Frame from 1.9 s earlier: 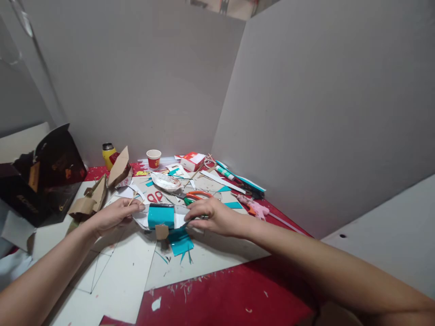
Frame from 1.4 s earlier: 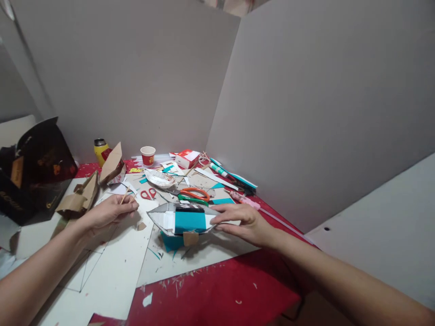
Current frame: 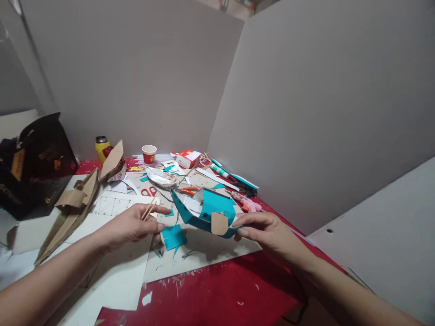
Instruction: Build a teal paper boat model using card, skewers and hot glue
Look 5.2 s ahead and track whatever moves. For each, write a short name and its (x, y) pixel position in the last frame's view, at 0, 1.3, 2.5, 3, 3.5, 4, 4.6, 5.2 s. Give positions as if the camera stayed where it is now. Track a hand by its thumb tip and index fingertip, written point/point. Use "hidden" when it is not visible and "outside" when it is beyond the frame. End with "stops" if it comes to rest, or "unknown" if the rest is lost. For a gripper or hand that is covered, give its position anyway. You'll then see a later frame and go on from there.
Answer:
teal and white paper boat: (209, 213) (207, 227) (195, 237) (203, 223) (200, 229) stops
pair of wooden skewers: (150, 209) (131, 194) (142, 200) (142, 198) (151, 221) (165, 233) (171, 233) (162, 230)
left hand: (169, 225)/(171, 214) (150, 198)/(141, 204) (154, 197)/(155, 204) (153, 199)/(156, 198) (154, 199)/(156, 200) (166, 208)/(168, 210) (169, 210)/(175, 209) (170, 214)/(177, 209)
right hand: (237, 232)/(232, 229) (238, 241)/(232, 237) (226, 253)/(215, 248) (235, 235)/(227, 234) (240, 233)/(228, 227) (161, 244)/(170, 247) (165, 234)/(174, 248) (174, 231)/(180, 244)

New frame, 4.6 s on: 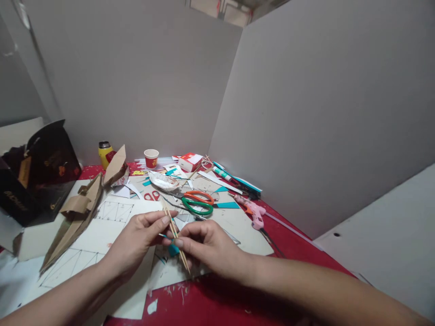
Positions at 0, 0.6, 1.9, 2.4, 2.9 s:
teal and white paper boat: (205, 235) (205, 235) (205, 235) (203, 233) (268, 191)
pair of wooden skewers: (176, 239) (167, 236) (155, 215) (150, 217) (156, 219)
left hand: (174, 216)/(179, 214) (175, 220)/(181, 214) (153, 202)/(157, 210) (153, 205)/(156, 210) (154, 209)/(156, 214)
right hand: (171, 240)/(179, 254) (179, 237)/(186, 251) (236, 227)/(231, 224) (231, 247)/(224, 246) (287, 218)/(289, 217)

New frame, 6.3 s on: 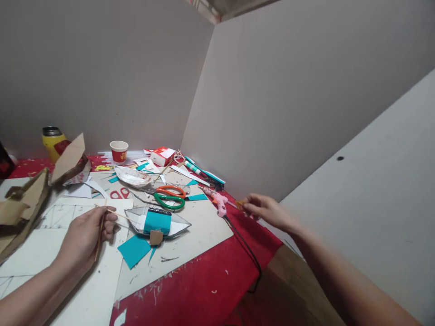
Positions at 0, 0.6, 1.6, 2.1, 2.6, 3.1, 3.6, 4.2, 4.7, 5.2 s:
pair of wooden skewers: (110, 216) (106, 221) (107, 224) (108, 228) (105, 234) (112, 242) (106, 238) (117, 241) (129, 229) (127, 225)
yellow rubber band: (240, 204) (179, 168) (181, 164) (152, 173) (148, 196) (129, 209) (132, 221) (143, 200) (137, 229) (135, 226)
yellow rubber band: (240, 204) (179, 170) (176, 177) stops
right hand: (240, 203)/(244, 209) (173, 167)/(174, 164) (178, 158)/(175, 161) (159, 168)/(150, 174) (148, 190)/(129, 175) (132, 194)/(119, 177) (133, 217)/(130, 220) (140, 218)/(147, 208) (132, 244)/(138, 233) (133, 232)/(131, 234)

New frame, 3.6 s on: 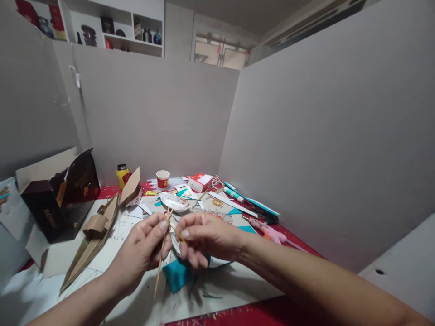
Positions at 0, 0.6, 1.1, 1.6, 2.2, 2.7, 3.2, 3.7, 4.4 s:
pair of wooden skewers: (162, 246) (169, 251) (177, 244) (176, 240) (173, 237) (176, 239) (178, 262) (180, 266) (171, 258)
yellow rubber band: (180, 236) (188, 221) (183, 246) (182, 242) (177, 233) (179, 237) (180, 242) (181, 246) (180, 241)
left hand: (172, 221)/(169, 234) (179, 228)/(173, 240) (180, 248)/(181, 243) (182, 237)/(175, 244) (179, 234)/(179, 244) (186, 241)/(174, 245) (187, 246)/(176, 237) (187, 249)/(182, 239) (185, 239)/(181, 239)
right hand: (181, 233)/(178, 236) (186, 236)/(191, 229) (180, 257)/(183, 250) (182, 246)/(179, 248) (177, 231)/(173, 239) (176, 236)/(179, 241) (176, 242)/(180, 244) (176, 246)/(185, 251) (186, 244)/(191, 251)

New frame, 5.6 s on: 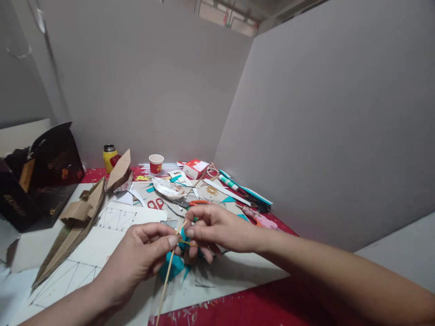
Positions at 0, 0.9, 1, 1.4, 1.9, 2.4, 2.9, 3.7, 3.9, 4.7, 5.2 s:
pair of wooden skewers: (171, 260) (166, 275) (166, 272) (158, 264) (155, 275) (181, 248) (168, 238) (158, 241) (147, 269) (150, 274) (166, 235)
yellow rubber band: (181, 237) (183, 251) (183, 249) (170, 241) (180, 253) (189, 243) (171, 236) (167, 226) (167, 226) (179, 248) (171, 227)
left hand: (183, 234)/(182, 243) (185, 252)/(181, 261) (184, 247)/(180, 256) (175, 230)/(168, 243) (180, 255)/(175, 260) (175, 254)/(186, 259) (160, 248)/(167, 258) (172, 227)/(167, 231) (168, 226)/(164, 230) (180, 250)/(174, 254) (173, 237)/(173, 234)
right hand: (184, 234)/(186, 236) (188, 255)/(179, 254) (189, 262)/(181, 262) (193, 242)/(184, 238) (185, 259)/(182, 257) (191, 229)/(198, 238) (183, 251)/(169, 244) (170, 243)/(176, 251) (172, 239)/(174, 254) (179, 253)/(174, 251) (185, 233)/(183, 241)

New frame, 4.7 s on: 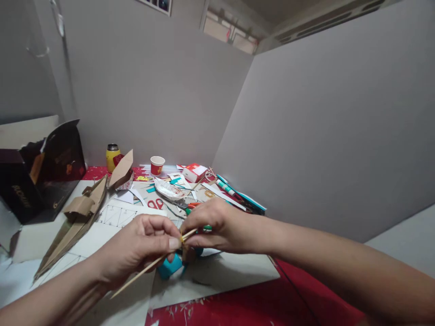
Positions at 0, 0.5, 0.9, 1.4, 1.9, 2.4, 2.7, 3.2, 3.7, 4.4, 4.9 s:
pair of wooden skewers: (156, 262) (172, 227) (166, 236) (158, 247) (151, 253) (143, 247) (145, 251) (170, 223) (168, 219) (152, 251) (151, 252)
yellow rubber band: (183, 240) (177, 221) (175, 219) (172, 218) (167, 217) (163, 211) (172, 226) (171, 220) (169, 219) (169, 216) (169, 215)
left hand: (185, 240)/(178, 245) (178, 229)/(178, 227) (168, 239)/(173, 249) (176, 223)/(175, 225) (172, 216)/(167, 224) (171, 214)/(164, 222) (177, 226)/(167, 236) (177, 225)/(176, 232) (170, 223)/(166, 212) (170, 218)/(166, 210) (171, 219)/(170, 218)
right hand: (183, 244)/(178, 243) (190, 226)/(187, 234) (183, 224)/(182, 229) (179, 233)/(174, 237) (181, 221)/(171, 209) (181, 219)/(166, 209) (190, 223)/(168, 227) (177, 222)/(171, 223) (170, 233)/(171, 232) (182, 230)/(177, 234) (177, 220)/(179, 222)

